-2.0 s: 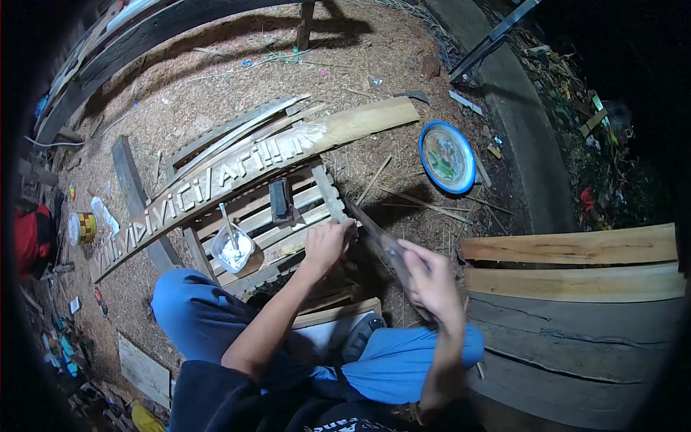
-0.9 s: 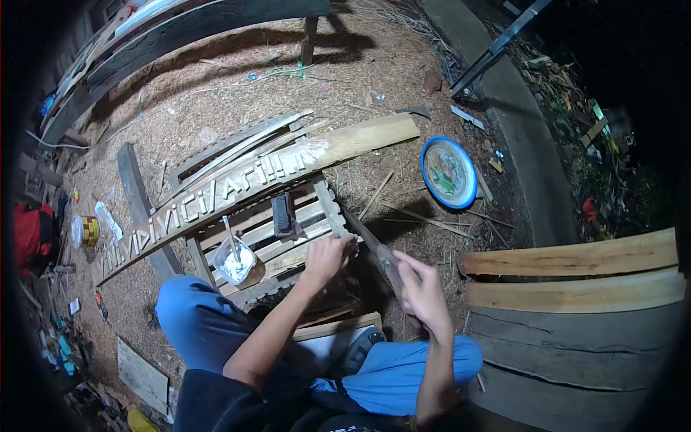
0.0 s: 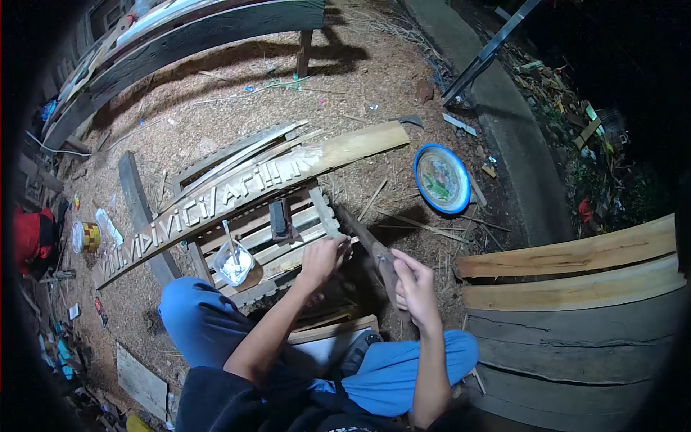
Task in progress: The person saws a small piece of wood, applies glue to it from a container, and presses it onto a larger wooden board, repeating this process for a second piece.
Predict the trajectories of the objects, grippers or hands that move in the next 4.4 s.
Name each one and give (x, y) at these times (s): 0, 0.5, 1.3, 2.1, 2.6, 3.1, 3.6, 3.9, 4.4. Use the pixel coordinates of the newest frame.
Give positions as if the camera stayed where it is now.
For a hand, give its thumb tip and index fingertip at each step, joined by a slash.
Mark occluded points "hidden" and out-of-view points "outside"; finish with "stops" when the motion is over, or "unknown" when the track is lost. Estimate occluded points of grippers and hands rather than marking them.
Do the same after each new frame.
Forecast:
hand saw with wooden handle: (378, 251) (401, 228) (385, 144) (394, 167) (385, 170) (367, 165) (351, 164) (361, 163) (419, 198)
thin wooden strip: (300, 257) (292, 231) (287, 187) (303, 210) (306, 229) (300, 229) (289, 230) (301, 225) (307, 237)
left hand: (347, 245)/(345, 239) (339, 203)/(327, 198) (334, 184)/(335, 172) (347, 230)/(362, 213) (358, 246)/(367, 224) (359, 236)/(352, 222) (350, 226)/(339, 216) (352, 219)/(351, 198) (349, 227)/(351, 215)
right hand: (400, 260)/(395, 250) (398, 264)/(416, 238) (374, 190)/(381, 168) (377, 233)/(386, 219) (382, 240)/(384, 225) (372, 224)/(376, 212) (364, 210)/(363, 209) (380, 208)/(373, 202) (418, 225)/(436, 208)

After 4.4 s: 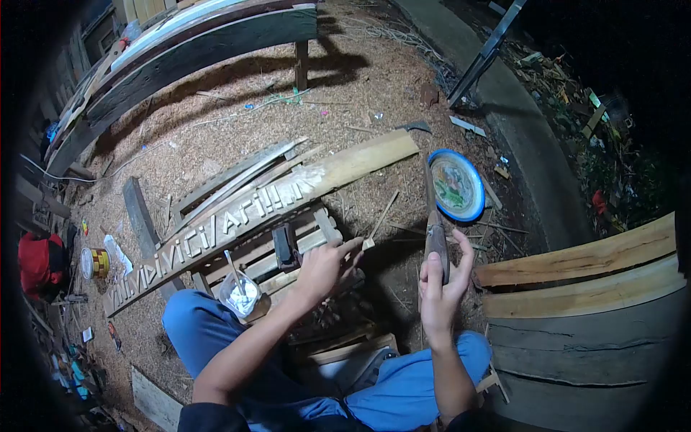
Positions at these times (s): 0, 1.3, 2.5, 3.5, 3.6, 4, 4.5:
hand saw with wooden handle: (434, 219) (367, 260) stops
left hand: (358, 254)/(360, 240) (338, 264)/(347, 253) stops
right hand: (434, 251)/(454, 229) (384, 282)/(380, 270) (378, 267)/(375, 252) (386, 267)/(380, 258) (385, 267)/(378, 267) (373, 261)/(371, 254) (382, 263)/(378, 255)

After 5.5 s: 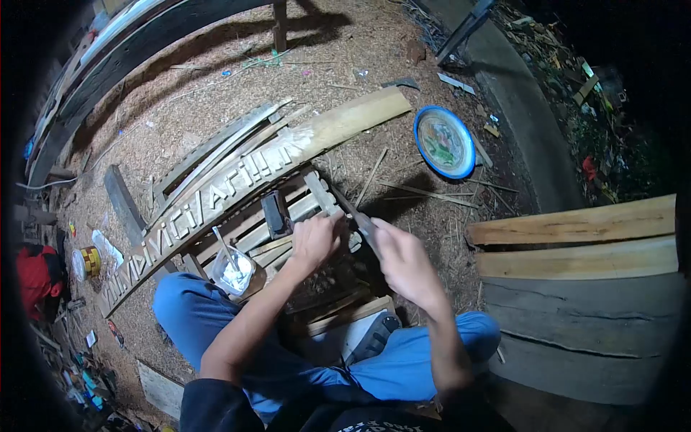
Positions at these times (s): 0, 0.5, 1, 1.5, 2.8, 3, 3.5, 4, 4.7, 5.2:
hand saw with wooden handle: (362, 220) (356, 213) (359, 216) (370, 227) (365, 223) (370, 219) (397, 201) (319, 174) stops
thin wooden strip: (296, 238) (295, 236) (296, 235) (296, 237) (297, 238) (298, 236) (266, 253) (247, 248) (252, 240) (307, 262)
left hand: (336, 228)/(340, 215) (335, 232)/(339, 216) (335, 230)/(340, 216) (335, 230)/(340, 214) (336, 230)/(341, 219) (342, 227)/(344, 214) (298, 218)/(290, 210) (270, 209)/(270, 202) (289, 210)/(292, 190) (360, 262)/(368, 234)
right hand: (380, 225)/(372, 218) (370, 215)/(364, 203) (379, 224)/(371, 218) (393, 244)/(383, 251) (383, 230)/(371, 226) (387, 242)/(386, 219) (385, 247)/(410, 211) (317, 239)/(315, 207) (344, 198)/(347, 163) (383, 254)/(398, 234)

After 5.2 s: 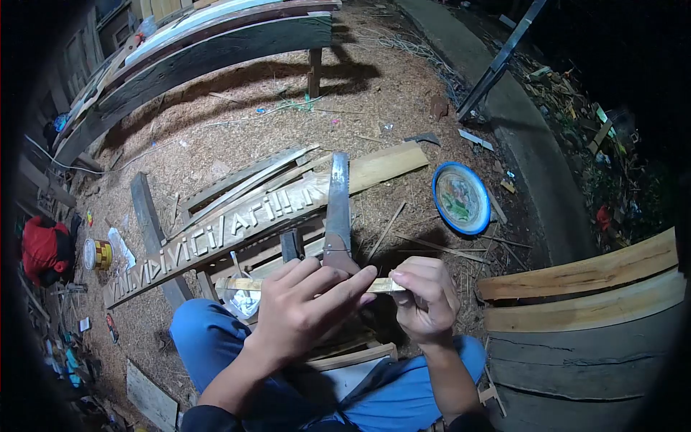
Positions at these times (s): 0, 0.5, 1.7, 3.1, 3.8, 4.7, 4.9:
hand saw with wooden handle: (338, 221) (338, 221) (338, 221) (382, 235) (426, 253) (374, 264) (370, 259)
thin wooden strip: (315, 285) (312, 295) (297, 281) (276, 274) (310, 277) stops
left hand: (363, 293)/(372, 267) (366, 293)/(370, 278) (351, 263)/(335, 274) (321, 255)/(321, 240) (344, 273)/(350, 258) stops
right hand: (384, 287)/(398, 270) (389, 281)/(398, 275) (371, 252)/(370, 276) (379, 262)/(393, 235) (428, 286)/(440, 263) (387, 291)/(396, 273) (377, 284)/(386, 267)

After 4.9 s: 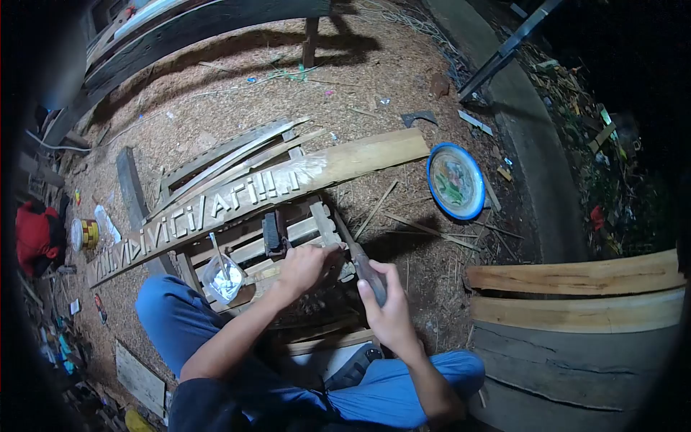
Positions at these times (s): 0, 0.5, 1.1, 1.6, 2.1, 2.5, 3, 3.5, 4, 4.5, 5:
hand saw with wooden handle: (355, 251) (362, 257) (364, 257) (374, 263) (358, 254) (367, 262) (373, 269) (362, 255) (365, 257) (368, 265) (429, 252)
right hand: (361, 279)/(372, 260) (383, 276)/(383, 264) (382, 273)/(381, 267) (395, 274)/(391, 269) (372, 261)/(371, 254) (384, 276)/(380, 269) (394, 285)/(389, 277) (377, 265)/(373, 260) (385, 269)/(380, 261) (391, 283)/(385, 277) (435, 280)/(441, 263)

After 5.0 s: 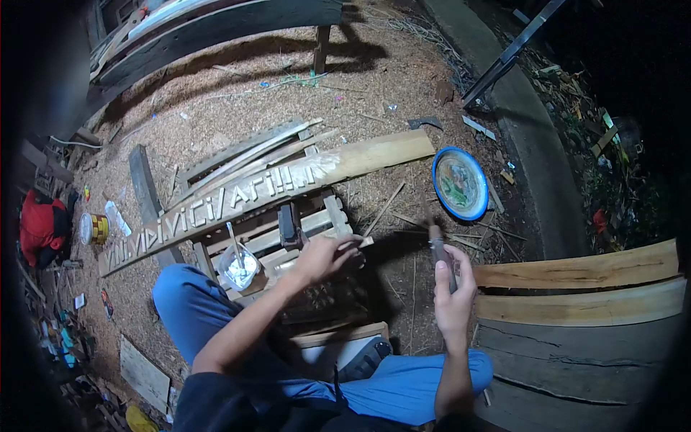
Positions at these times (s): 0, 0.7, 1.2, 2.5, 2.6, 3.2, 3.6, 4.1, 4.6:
hand saw with wooden handle: (435, 235) (349, 174) (343, 173) (346, 181) stops
thin wooden strip: (317, 257) (261, 227) (262, 224) (271, 218) (278, 220) (269, 219) (271, 215) (274, 203) (281, 229)
left hand: (354, 249)/(356, 237) (285, 198)/(295, 179) (283, 201)/(294, 194) (331, 221)/(320, 211) (336, 229)/(328, 217) (323, 224)/(315, 217) (325, 218)/(307, 210) (316, 210)/(304, 195) (333, 221)/(312, 222)
right hand: (440, 260)/(446, 246) (322, 239)/(329, 211) (327, 227)/(337, 213) (349, 211)/(359, 221) (353, 221)/(353, 226) (335, 216)/(337, 223) (337, 194)/(334, 218) (331, 197)/(334, 216) (340, 202)/(332, 219)

